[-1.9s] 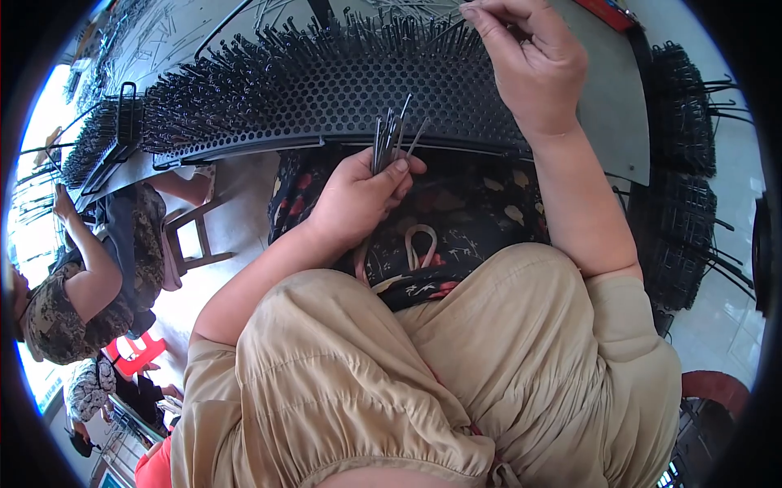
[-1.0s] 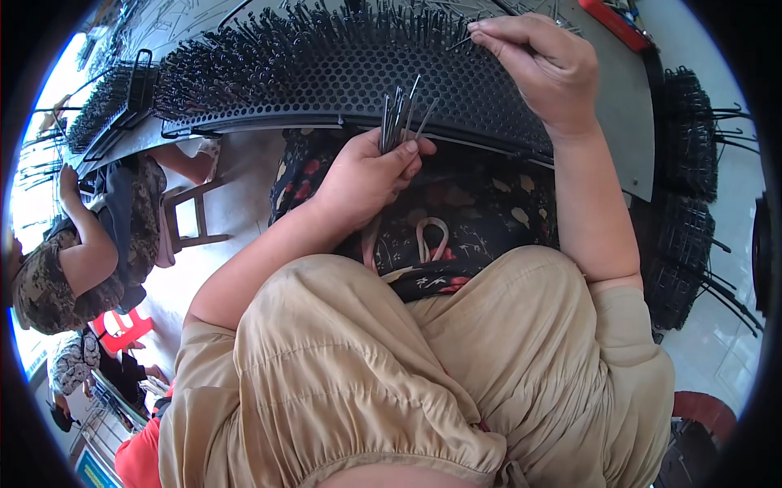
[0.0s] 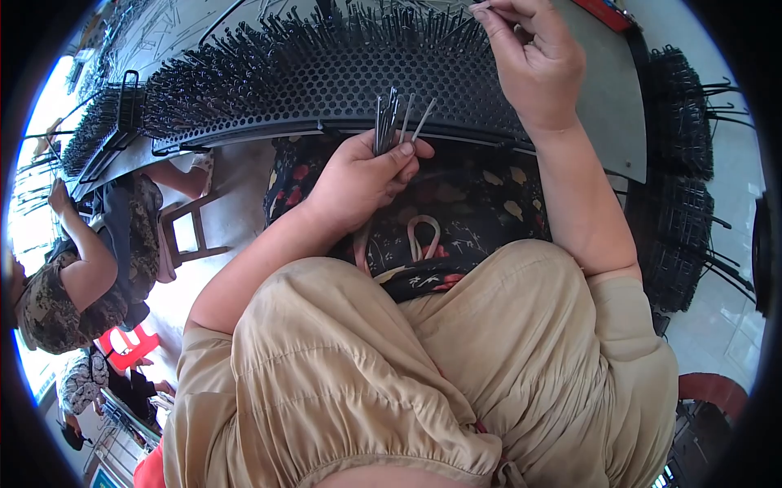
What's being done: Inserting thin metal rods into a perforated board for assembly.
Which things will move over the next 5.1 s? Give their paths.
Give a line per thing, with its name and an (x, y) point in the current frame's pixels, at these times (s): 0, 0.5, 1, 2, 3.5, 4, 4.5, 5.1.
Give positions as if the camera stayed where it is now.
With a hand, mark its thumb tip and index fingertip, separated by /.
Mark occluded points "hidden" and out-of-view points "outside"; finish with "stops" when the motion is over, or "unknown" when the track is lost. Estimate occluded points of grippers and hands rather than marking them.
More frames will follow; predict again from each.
bundle of thin metal rods: (389, 124) (382, 121) (376, 104) (377, 117) (380, 116) (385, 119) (387, 120) (393, 122)
left hand: (410, 148)/(424, 154) (408, 143)/(423, 149) (404, 123)/(421, 130) (402, 137)/(414, 145) (409, 130)/(422, 136) (409, 136)/(420, 149) (401, 136)/(414, 143) (406, 137)/(419, 148)
right hand: (486, 9)/(495, 1) outside (455, 32)/(459, 23) (484, 5)/outside (433, 88)/(426, 79) (495, 18)/(514, 6) (495, 8)/outside (482, 9)/(486, 8)

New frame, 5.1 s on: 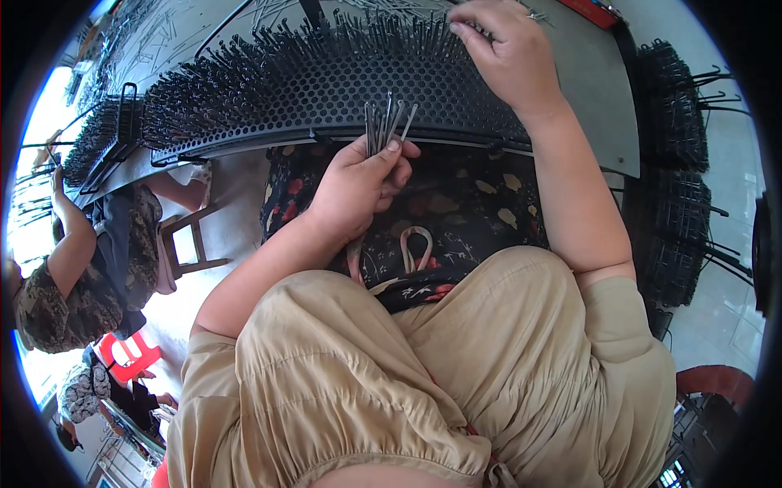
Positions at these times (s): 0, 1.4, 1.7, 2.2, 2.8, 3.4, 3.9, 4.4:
thin metal rod: hidden hidden hidden (405, 114) (483, 56) (483, 45) hidden hidden
right hand: (462, 12)/(466, 11) (451, 18)/(455, 6) (449, 19)/(443, 6) (460, 49)/(458, 35) (521, 37)/(524, 24) (516, 30)/(527, 27) (484, 27)/(477, 19) (474, 23)/(465, 12)

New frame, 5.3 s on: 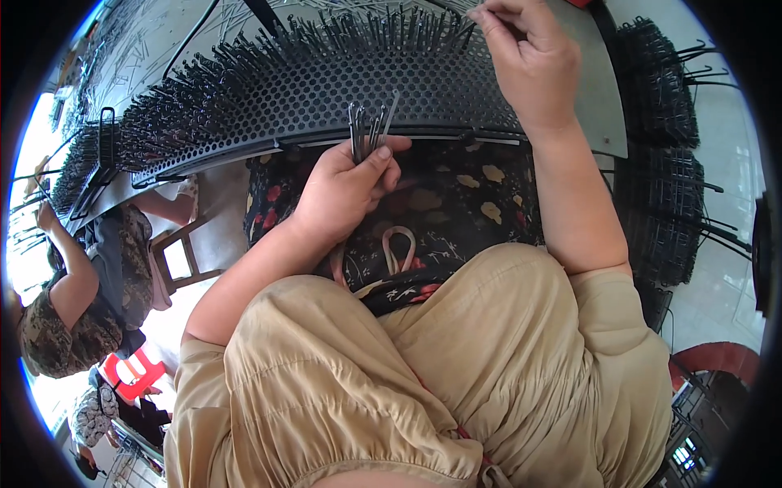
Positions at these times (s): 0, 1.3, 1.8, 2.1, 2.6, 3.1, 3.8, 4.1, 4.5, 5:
bundle of thin metal rods: (367, 132) (398, 119) (383, 117) (395, 115) (402, 114) (368, 130) (358, 126) (305, 136) (255, 149) (246, 155)
pair of thin metal rods: hidden hidden hidden hidden hidden hidden (375, 110) (317, 123) (286, 119) (286, 94)
left hand: (386, 148)/(406, 147) (414, 155)/(428, 155) (396, 138)/(412, 141) (405, 129)/(421, 132) (406, 132)/(420, 134) (388, 147)/(403, 153) (375, 142)/(393, 144) (325, 146)/(345, 146) (278, 157)/(298, 156) (268, 159)/(286, 163)
right hand: (486, 4)/(498, 7) (499, 22)/(503, 9) (482, 29)/(476, 19) (435, 79)/(426, 65) (426, 108)/(419, 96) (515, 25)/(529, 10) (388, 102)/(380, 74) (327, 112)/(319, 98) (298, 74)/(295, 64) (298, 54)/(296, 44)

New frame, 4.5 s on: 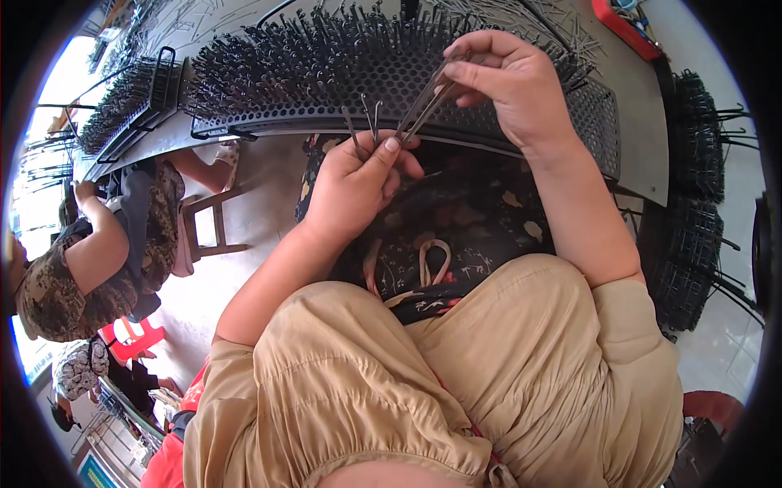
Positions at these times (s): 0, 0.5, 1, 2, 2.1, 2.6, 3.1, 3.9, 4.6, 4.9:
bundle of thin metal rods: (369, 126) (353, 129) (350, 133) (352, 133) (350, 133) (348, 135) (349, 135) (349, 134) (392, 128) (397, 122)
pair of thin metal rods: (425, 105) (427, 80) (429, 38) (403, 29) (396, 30) hidden hidden hidden hidden hidden
thin metal rod: hidden (390, 95) (388, 104) (390, 105) (384, 105) (380, 105) (381, 102) (381, 97) (436, 100) (435, 111)
left hand: (395, 140)/(414, 145) (378, 139)/(395, 149) (374, 143)/(388, 153) stops
right hand: (452, 67)/(447, 55) (454, 47)/(450, 36) (458, 28)/(461, 18) (413, 25)/(413, 15) (407, 22)/(405, 12) (395, 15)/(387, 4) (413, 19)/(408, 6) (412, 32)/(401, 21) (458, 58)/(444, 42) (461, 72)/(451, 59)

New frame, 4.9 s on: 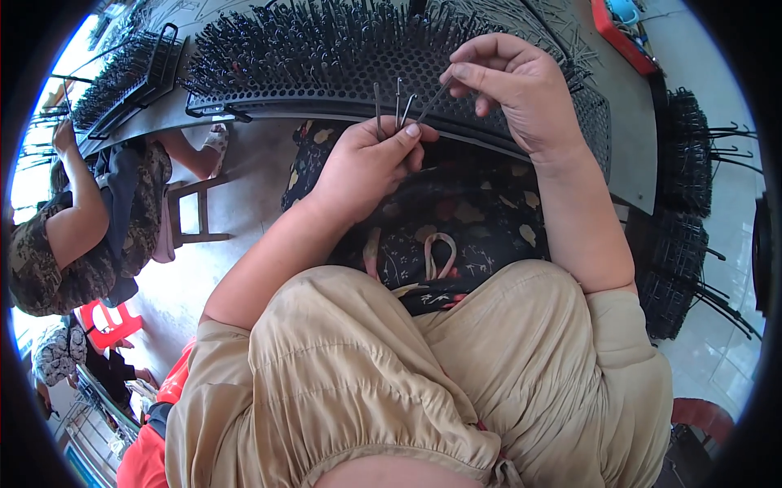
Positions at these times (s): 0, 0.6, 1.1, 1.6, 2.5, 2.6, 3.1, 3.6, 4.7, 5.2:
bundle of thin metal rods: (395, 110) (401, 125) (401, 126) (409, 138) (410, 134) (411, 131) (431, 132) (429, 129) hidden hidden
thin metal rod: (434, 100) (469, 15) hidden hidden hidden hidden hidden hidden hidden hidden
left hand: (411, 126)/(429, 137) (415, 149)/(429, 157) (417, 149)/(434, 157) (425, 160)/(442, 169) (425, 156)/(440, 164) (427, 153)/(441, 161) (434, 155)/(448, 161) (431, 152)/(448, 159) (439, 166)/(435, 141) (439, 166)/(435, 150)
right hand: (463, 65)/(454, 52) (472, 7)/(483, 1) (461, 35)/(467, 25) (503, 10)/(513, 8) (441, 24)/(438, 8) (444, 29)/(443, 15) (503, 23)/(512, 15) (469, 20)/(475, 14) (492, 21)/(514, 2) (477, 34)/(483, 29)

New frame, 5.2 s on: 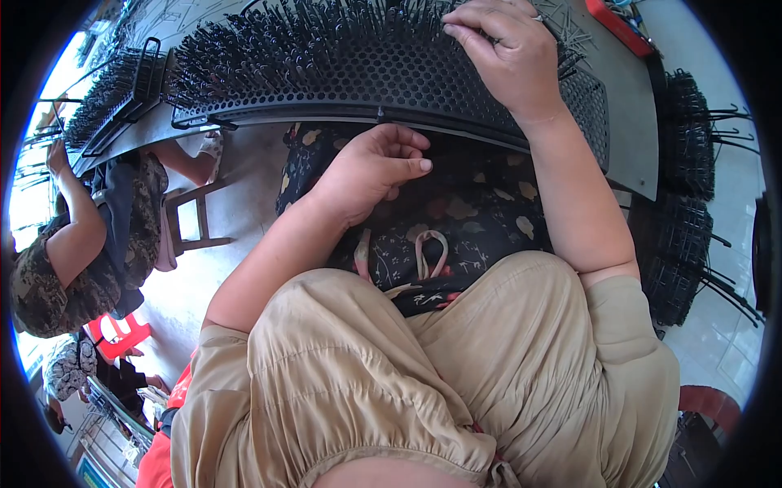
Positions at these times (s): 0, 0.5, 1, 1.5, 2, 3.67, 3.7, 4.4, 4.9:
white towel: hidden hidden hidden hidden hidden (415, 270) (415, 270) (414, 272) (409, 309)
left hand: (428, 163)/(424, 146) (408, 170)/(407, 153) (337, 187)/(339, 175) (332, 220)/(311, 206) (370, 293)/(376, 249) (337, 296)/(322, 292) (338, 293)/(324, 291) (362, 285)/(351, 273) (364, 358)/(354, 346)
right hand: (457, 21)/(463, 16) (583, 19)/(583, 9) (595, 134)/(616, 114) (581, 149)/(602, 128) (577, 136)/(597, 120) (469, 287)/(470, 291) (465, 287)/(468, 290) (463, 285)/(468, 276) (461, 351)/(463, 338)

